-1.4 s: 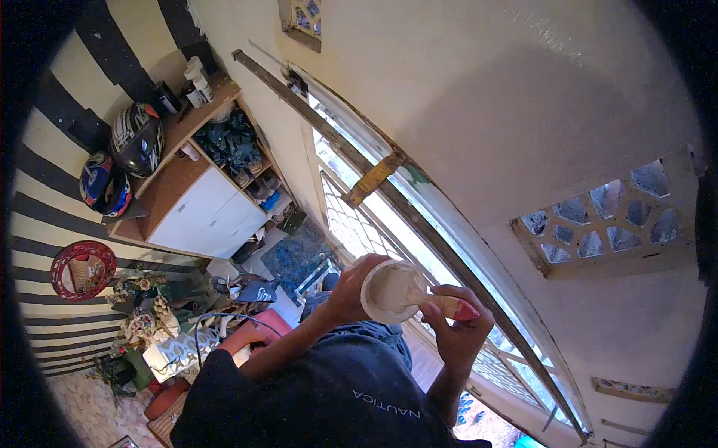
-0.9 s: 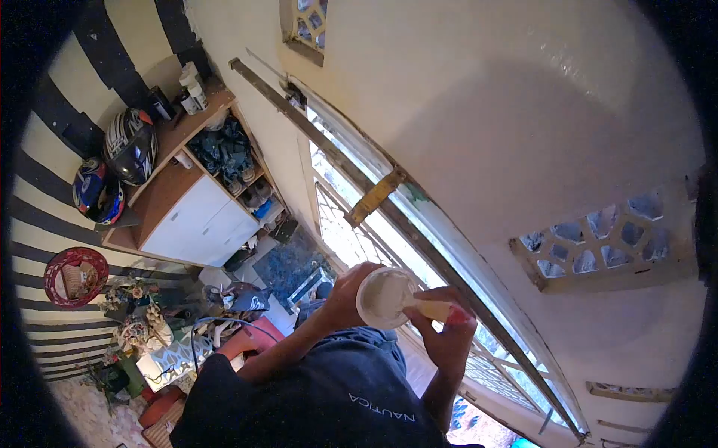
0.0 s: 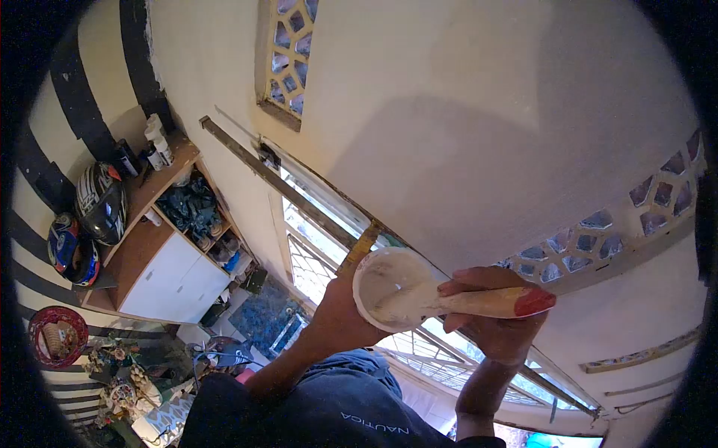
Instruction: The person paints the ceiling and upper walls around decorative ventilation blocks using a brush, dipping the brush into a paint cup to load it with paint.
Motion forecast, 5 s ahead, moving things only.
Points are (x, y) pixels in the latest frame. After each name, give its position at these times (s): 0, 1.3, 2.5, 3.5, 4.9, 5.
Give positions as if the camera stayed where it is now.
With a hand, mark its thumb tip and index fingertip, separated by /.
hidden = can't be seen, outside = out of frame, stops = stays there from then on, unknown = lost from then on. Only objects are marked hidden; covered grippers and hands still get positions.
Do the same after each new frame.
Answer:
white plastic paint cup: (393, 289) (319, 224) (304, 256) (300, 268) (294, 279) (298, 280)
wooden paintbrush with red tip: (449, 301) (418, 179) (384, 176) (404, 164) (495, 60) (411, 105)
left hand: (413, 323)/(394, 261) (348, 247)/(316, 202) (328, 276)/(298, 238) (324, 290)/(294, 252) (318, 297)/(287, 263) (320, 297)/(291, 262)
right hand: (447, 326)/(464, 285) (407, 184)/(426, 166) (369, 209)/(358, 211) (382, 168)/(400, 162) (446, 77)/(432, 41) (401, 145)/(375, 131)

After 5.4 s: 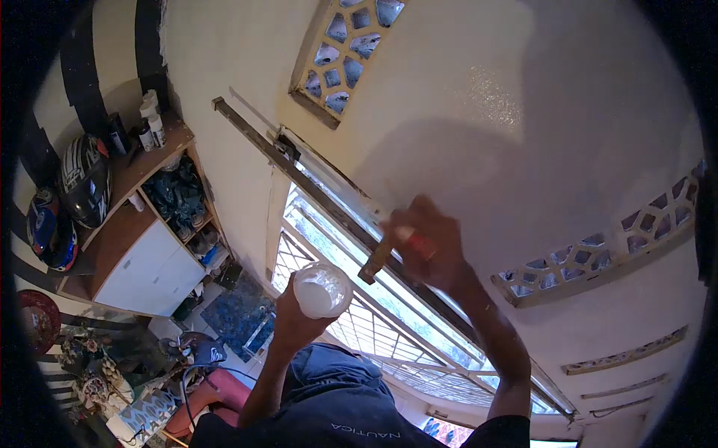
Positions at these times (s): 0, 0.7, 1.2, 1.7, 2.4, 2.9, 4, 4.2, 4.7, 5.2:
wooden paintbrush with red tip: (389, 224) (420, 240) (486, 216) (460, 220) (451, 198) (517, 138) (472, 178) (540, 100) (619, 33) (493, 135)
left hand: (344, 311)/(315, 274) (345, 309)/(317, 273) (340, 308)/(316, 274) (340, 301)/(317, 270) (337, 298)/(314, 265) (341, 299)/(318, 261) (343, 299)/(316, 260) (352, 303)/(322, 261) (345, 300)/(318, 262) (337, 300)/(313, 263)
right hand: (388, 240)/(391, 225) (415, 266)/(407, 262) (460, 237)/(471, 220) (430, 255)/(438, 238) (446, 227)/(443, 198) (496, 176)/(503, 155) (464, 204)/(464, 184) (527, 111)/(528, 97) (610, 58)/(610, 22) (445, 161)/(467, 152)

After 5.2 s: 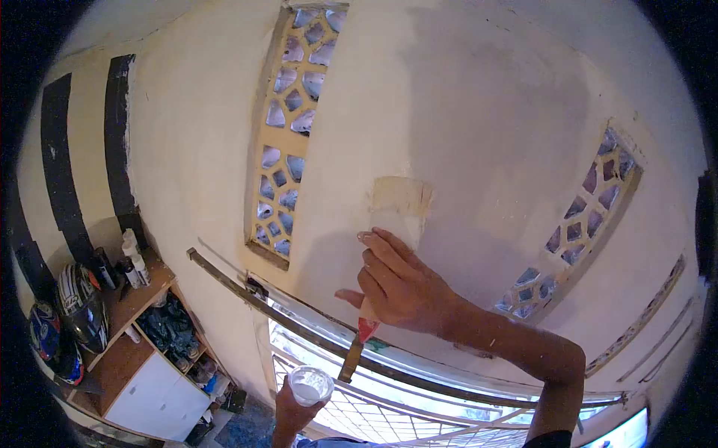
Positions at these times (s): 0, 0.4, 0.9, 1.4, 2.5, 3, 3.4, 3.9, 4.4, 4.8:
white plastic paint cup: (310, 386) (308, 386) (302, 383) (303, 383) (341, 408) (323, 396) (311, 400) (324, 400) (318, 401) (318, 399)
wooden paintbrush with red tip: (386, 252) (385, 258) (407, 216) (349, 297) (427, 216) (397, 186) (345, 326) (392, 206) (353, 296) (366, 256)
left hand: (329, 400)/(301, 376) (331, 399)/(299, 373) (323, 395)/(294, 373) (326, 394)/(296, 370) (350, 421)/(323, 396) (335, 407)/(311, 385) (327, 409)/(301, 387) (335, 411)/(313, 390) stops
right hand: (356, 285)/(369, 273) (348, 303)/(354, 294) (368, 185)/(391, 233) (307, 334)/(341, 326) (442, 198)/(446, 196) (356, 211)/(385, 223) (326, 347)/(347, 345) (346, 231)/(390, 235) (313, 311)/(348, 315) (355, 57)/(380, 84)

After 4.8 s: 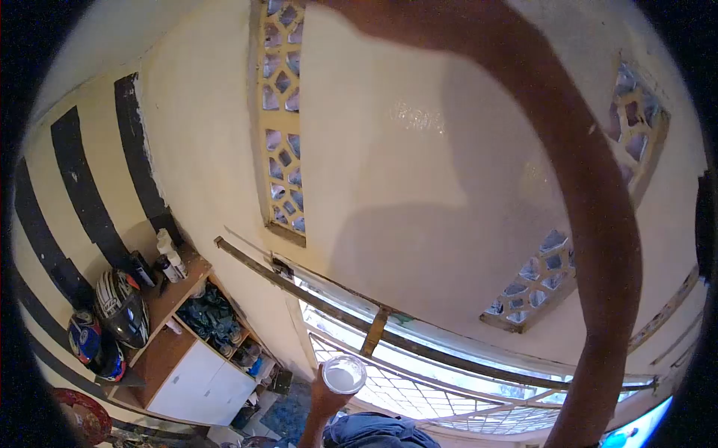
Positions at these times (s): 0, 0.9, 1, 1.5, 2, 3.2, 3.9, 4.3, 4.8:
white plastic paint cup: (343, 375) (341, 378) (340, 379) (347, 385) (374, 391) (428, 407) (463, 400) (458, 402) (466, 407)
wooden paintbrush with red tip: (357, 225) (368, 62) (404, 127) (386, 308) (398, 269) (539, 389) (546, 388) (526, 391) (518, 394)
left hand: (361, 387)/(338, 364) (358, 391)/(337, 368) (360, 391)/(338, 368) (364, 396)/(344, 373) (390, 404)/(370, 381) (453, 398)/(449, 372) (471, 411)/(473, 383) (469, 416)/(463, 385) (474, 419)/(468, 389)
right hand: (279, 30)/(324, 47) (323, 92)/(353, 83) (349, 196)/(394, 176) (354, 347)/(379, 337) (367, 333)/(388, 319) (567, 374)/(544, 397) (590, 383)/(573, 400) (571, 379)/(552, 398) (545, 375)/(535, 395)

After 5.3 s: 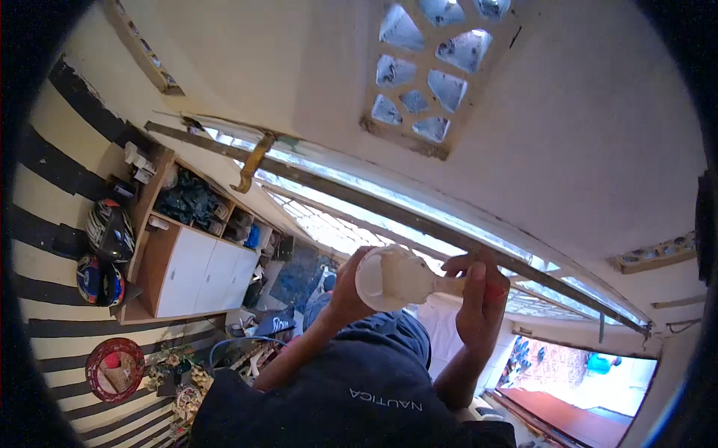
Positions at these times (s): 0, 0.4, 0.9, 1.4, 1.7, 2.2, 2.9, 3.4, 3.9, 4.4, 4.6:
white plastic paint cup: (385, 279) (390, 283) (397, 283) (400, 285) (403, 289) (402, 279) (333, 261) (260, 239) (183, 180) (188, 140) (187, 139)
wooden paintbrush with red tip: (436, 283) (440, 289) (433, 291) (423, 291) (423, 292) (420, 280) (345, 264) (251, 238) (160, 171) (159, 111) (160, 101)
left hand: (402, 298)/(385, 251) (405, 298)/(387, 255) (412, 301)/(395, 256) (414, 302)/(396, 258) (411, 300)/(393, 263) (414, 294)/(392, 256) (348, 278)/(317, 237) (282, 257)/(244, 215) (208, 190)/(173, 163) (207, 143)/(179, 126) (207, 142)/(179, 130)
right hand: (472, 262)/(452, 270) (466, 276)/(453, 275) (425, 292)/(431, 283) (410, 299)/(419, 282) (411, 297)/(419, 285) (409, 287)/(417, 272) (337, 273)/(341, 252) (243, 251)/(246, 231) (166, 191)/(154, 159) (155, 124)/(161, 101) (159, 111)/(161, 91)

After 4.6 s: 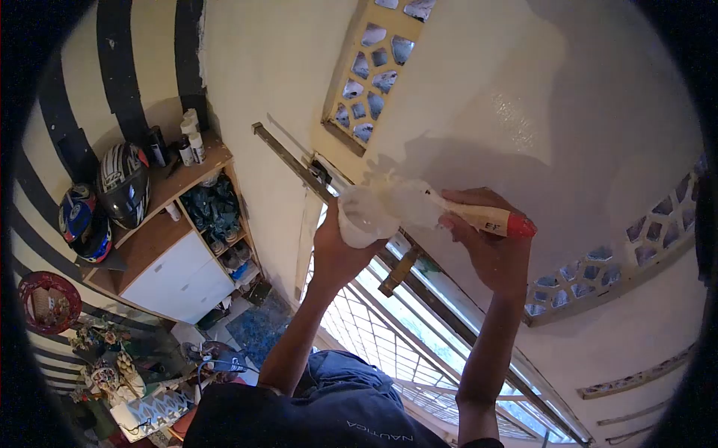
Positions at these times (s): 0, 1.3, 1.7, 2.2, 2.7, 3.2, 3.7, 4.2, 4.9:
white plastic paint cup: (365, 216) (347, 262) (341, 265) (335, 265) (327, 269) (315, 272) (325, 275) (333, 275) (336, 280)
wooden paintbrush with red tip: (447, 211) (432, 167) (460, 125) (491, 33) (390, 178) (484, 31) (401, 173) (539, 7) outside
left hand: (389, 236)/(359, 198) (367, 277)/(338, 245) (362, 281)/(334, 247) (357, 283)/(326, 248) (351, 282)/(321, 251) (339, 285)/(308, 256) (347, 289)/(318, 257) (356, 290)/(328, 259) (357, 293)/(329, 263)
right hand: (444, 221)/(448, 198) (425, 174)/(427, 158) (443, 132)/(442, 115) (481, 61)/(489, 37) (382, 204)/(367, 191) (477, 52)/(481, 28) (390, 188)/(389, 165) (492, 27)/outside unknown

